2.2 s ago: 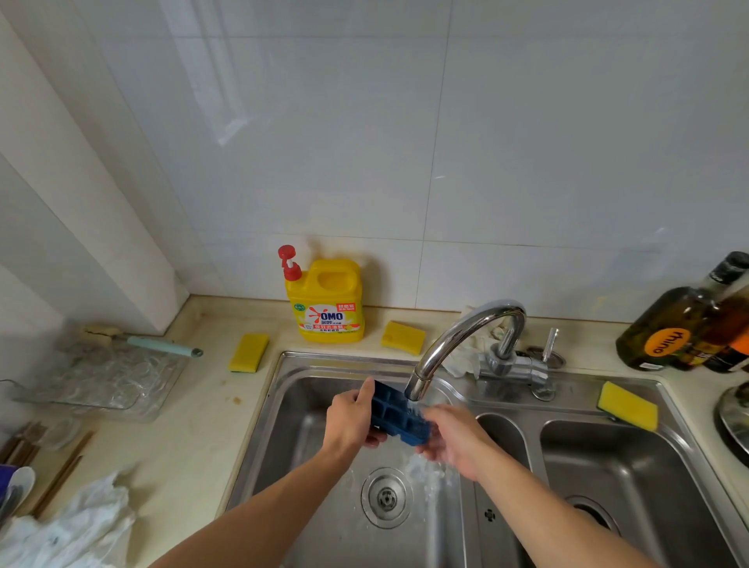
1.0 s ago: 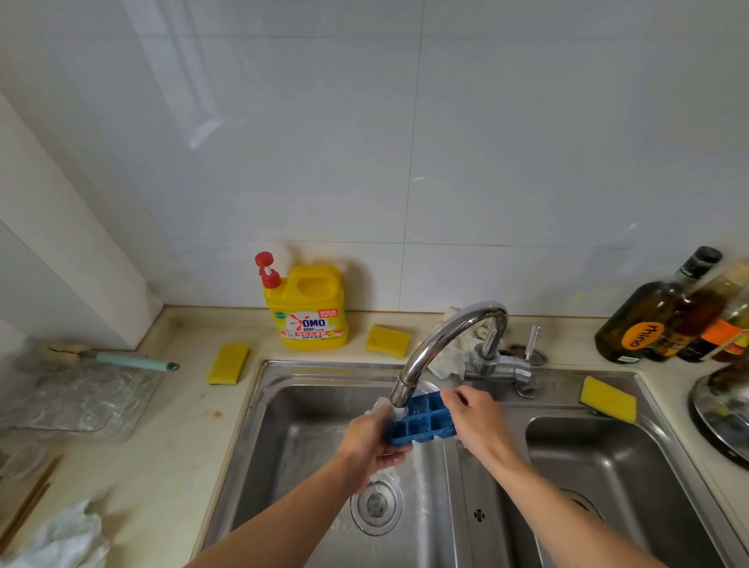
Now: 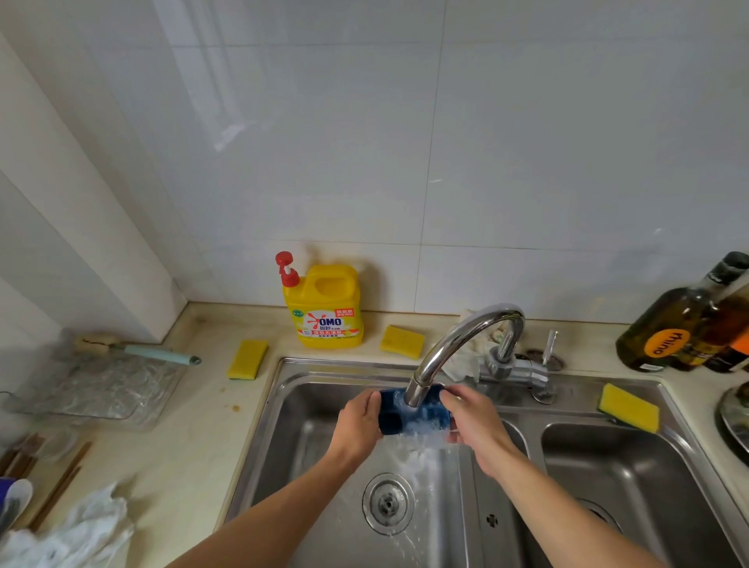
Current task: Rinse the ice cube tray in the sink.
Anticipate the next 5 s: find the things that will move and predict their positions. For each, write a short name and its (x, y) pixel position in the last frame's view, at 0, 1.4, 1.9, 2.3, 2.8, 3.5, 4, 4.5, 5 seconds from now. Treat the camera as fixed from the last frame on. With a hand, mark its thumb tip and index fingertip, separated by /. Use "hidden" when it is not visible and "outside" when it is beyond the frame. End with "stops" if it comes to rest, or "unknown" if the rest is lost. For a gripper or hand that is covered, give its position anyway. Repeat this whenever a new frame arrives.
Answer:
blue ice cube tray: (414, 412) (416, 424) (431, 418) (407, 421) (416, 440) (556, 440) (720, 554) (730, 545) (745, 535)
left hand: (374, 392)/(386, 407) (377, 402)/(385, 421) (401, 398)/(409, 409) (378, 385)/(383, 389) (382, 415)/(392, 411) (460, 470)/(464, 483) (575, 522)/(578, 532) (608, 533)/(604, 518) (678, 505)/(690, 504)
right hand: (441, 393)/(436, 391) (441, 400)/(435, 419) (456, 398)/(449, 415) (429, 401)/(416, 420) (433, 420)/(425, 440) (557, 467)/(578, 432) outside/(734, 531) outside/(740, 540) outside

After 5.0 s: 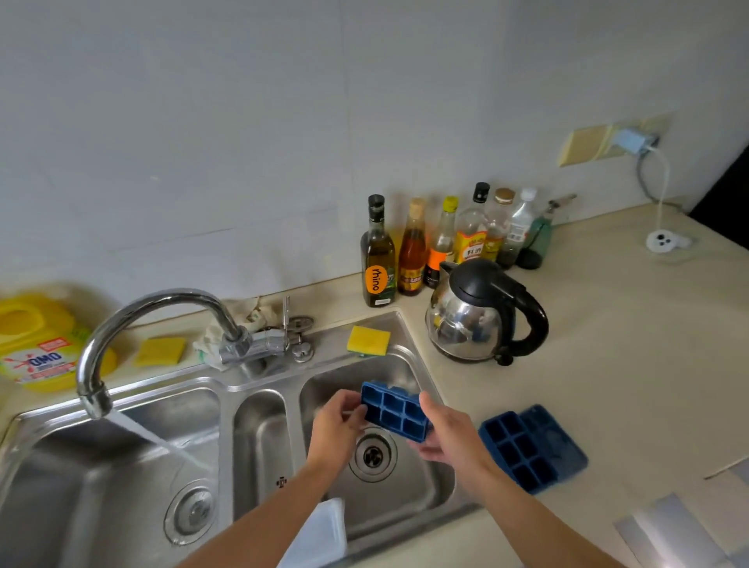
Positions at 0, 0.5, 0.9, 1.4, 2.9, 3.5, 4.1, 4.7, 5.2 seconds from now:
blue ice cube tray: (394, 411) (503, 430) (517, 446) stops
blue ice cube tray: (555, 443) (555, 443) (551, 442) (552, 420) (180, 467) (134, 441) (128, 449) (149, 435) (134, 441)
clear plastic tray lid: (556, 439) (556, 439) (548, 438) (546, 416) (178, 462) (164, 431) (166, 427) (176, 416) (181, 418)
left hand: (361, 407)/(366, 403) (467, 402)/(478, 408) (491, 410)/(495, 414) (484, 414)/(477, 408) (138, 453)/(191, 455) (117, 412)/(154, 430) (115, 404)/(147, 436) (137, 426)/(152, 428) (123, 394)/(148, 433)
right hand: (418, 395)/(407, 416) (547, 382)/(547, 409) (565, 437)/(577, 443) (582, 420)/(591, 434) (151, 516)/(178, 485) (91, 464)/(110, 452) (98, 450)/(129, 431) (120, 436)/(138, 419) (116, 426)/(149, 402)

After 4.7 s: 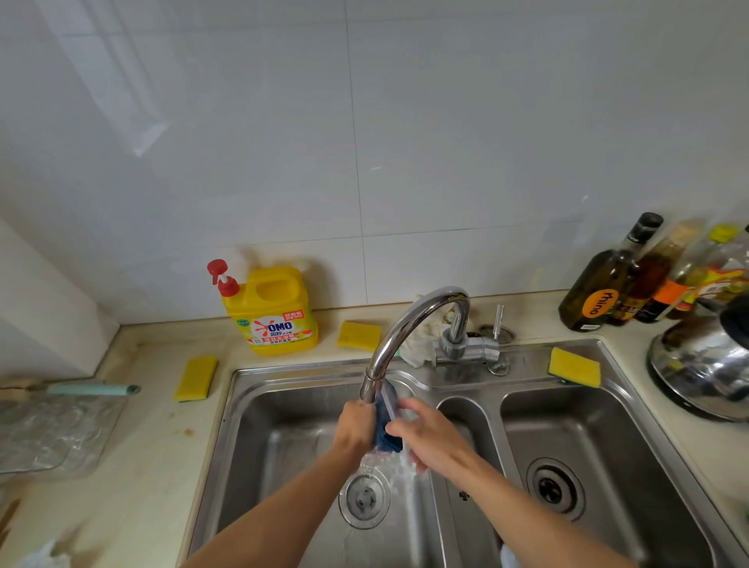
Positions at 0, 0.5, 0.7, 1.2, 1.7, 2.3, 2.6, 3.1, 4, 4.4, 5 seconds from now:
blue ice cube tray: (386, 426) (372, 429) (382, 430) (382, 417) (374, 416) (379, 423) (380, 427) (379, 430) (385, 401) (392, 396) (391, 399)
clear plastic tray lid: (392, 409) (390, 410) (398, 410) (438, 407) (494, 501) (527, 561) (524, 551) stops
left hand: (368, 413)/(380, 417) (360, 379)/(376, 422) (367, 399)/(385, 422) (366, 392)/(382, 408) (369, 395)/(376, 402) (378, 401)/(374, 408) (379, 405)/(377, 411) (366, 407)/(382, 410) (365, 420)/(376, 413) (374, 415)/(384, 409) (350, 398)/(381, 412)
right hand: (389, 426)/(388, 410) (380, 415)/(389, 393) (384, 415)/(390, 390) (433, 447)/(443, 397) (536, 551)/(509, 481) outside/(535, 527) outside/(537, 492) (421, 453)/(431, 421) (393, 392)/(395, 384) (402, 389)/(402, 385) (403, 390)/(402, 388)

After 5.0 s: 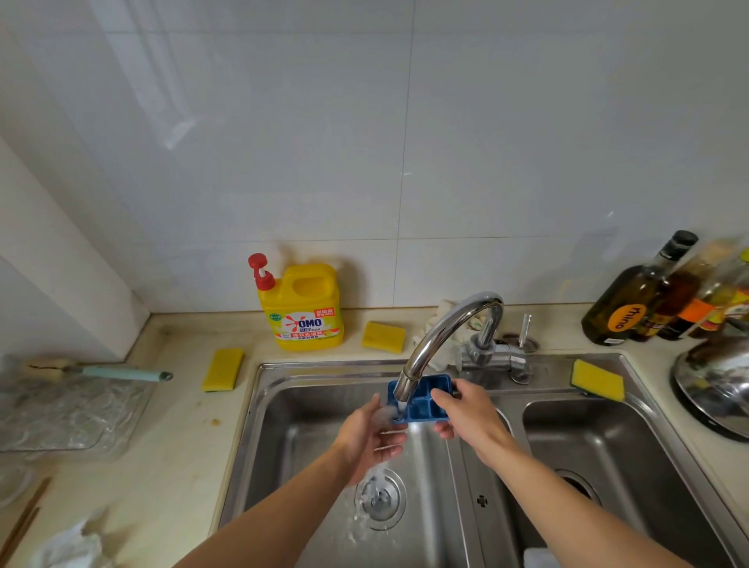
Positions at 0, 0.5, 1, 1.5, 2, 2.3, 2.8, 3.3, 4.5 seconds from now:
blue ice cube tray: (421, 399) (426, 397) (423, 389) (430, 386) (405, 399) (397, 396) (378, 377) (401, 401) (387, 397)
left hand: (379, 397)/(410, 412) (389, 400)/(410, 410) (384, 380)/(410, 396) (399, 394)/(418, 397) (378, 379)/(383, 392) (375, 377)/(371, 384) (371, 370)/(362, 365) (379, 382)/(377, 390) (372, 389)/(372, 373)
right hand: (434, 391)/(432, 389) (439, 389)/(436, 387) (436, 383)/(433, 388) (445, 377)/(443, 380) (419, 407)/(416, 405) (416, 406)/(412, 402) (406, 410)/(403, 406) (424, 410)/(419, 404) (407, 416)/(405, 413)

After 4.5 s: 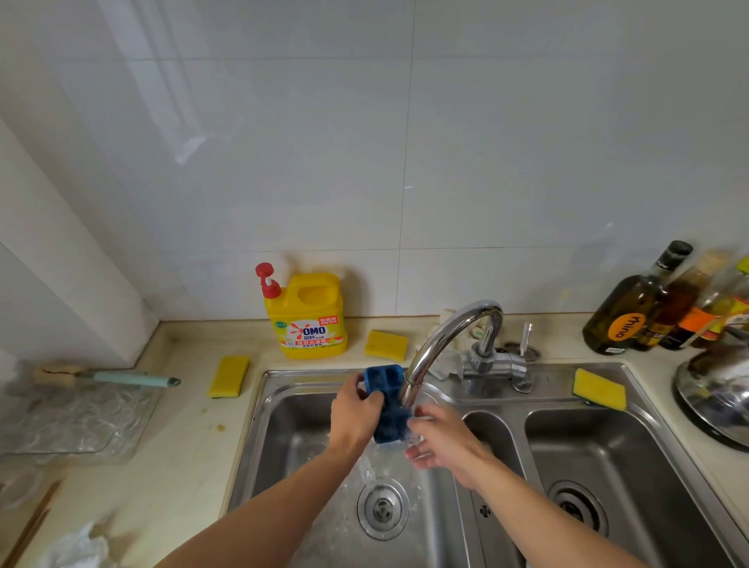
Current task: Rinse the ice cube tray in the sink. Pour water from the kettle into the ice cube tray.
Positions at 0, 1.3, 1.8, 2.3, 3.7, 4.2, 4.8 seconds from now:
blue ice cube tray: (389, 403) (394, 412) (416, 421) (408, 431) (470, 465) (590, 515) (733, 546)
left hand: (374, 395)/(374, 379) (364, 382)/(405, 394) (398, 388)/(425, 411) (391, 390)/(420, 415) (486, 484)/(458, 447) (592, 465)/(561, 481) (708, 466)/(685, 507)
right hand: (408, 422)/(406, 419) (414, 427)/(414, 441) (516, 349)/(529, 349) (508, 339)/(527, 319) (554, 441)/(547, 423) (672, 514)/(666, 480) (728, 524)/(722, 526)

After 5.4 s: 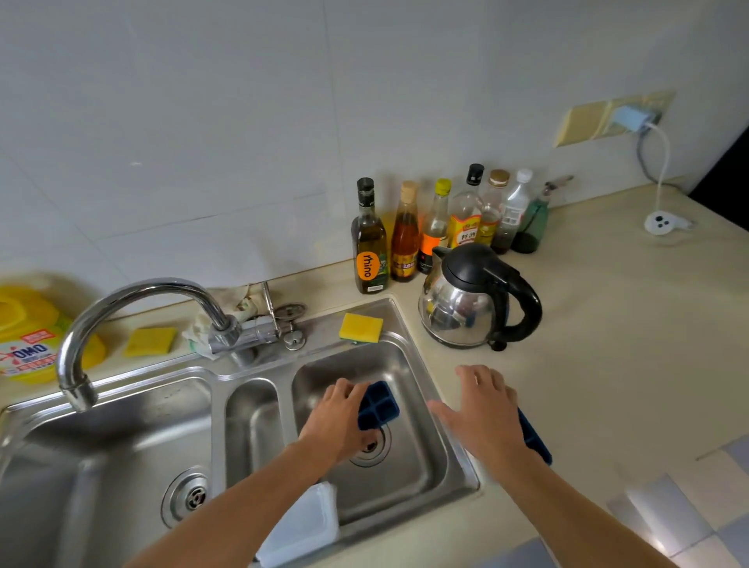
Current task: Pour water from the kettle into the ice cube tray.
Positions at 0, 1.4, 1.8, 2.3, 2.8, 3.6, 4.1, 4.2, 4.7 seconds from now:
blue ice cube tray: (374, 406) (382, 432) (379, 433) (372, 437) stops
steel kettle with black handle: (469, 297) (469, 297) (469, 297) (469, 297) (469, 297) (458, 314) (442, 375) (440, 390) (435, 448)
left hand: (375, 430)/(369, 380) (378, 451)/(373, 418) (375, 451)/(371, 417) (377, 422)/(355, 399) (405, 362)/(405, 371) (391, 376)/(398, 386) (374, 403)/(382, 405) (374, 410)/(381, 410) (384, 470)/(405, 477)
right hand: (429, 399)/(456, 372) (431, 421)/(444, 395) (431, 423)/(444, 393) (428, 419)/(442, 392) (539, 276)/(543, 290) (501, 292)/(498, 330) (493, 363)/(493, 413) (497, 377)/(500, 431) (499, 444)/(513, 502)

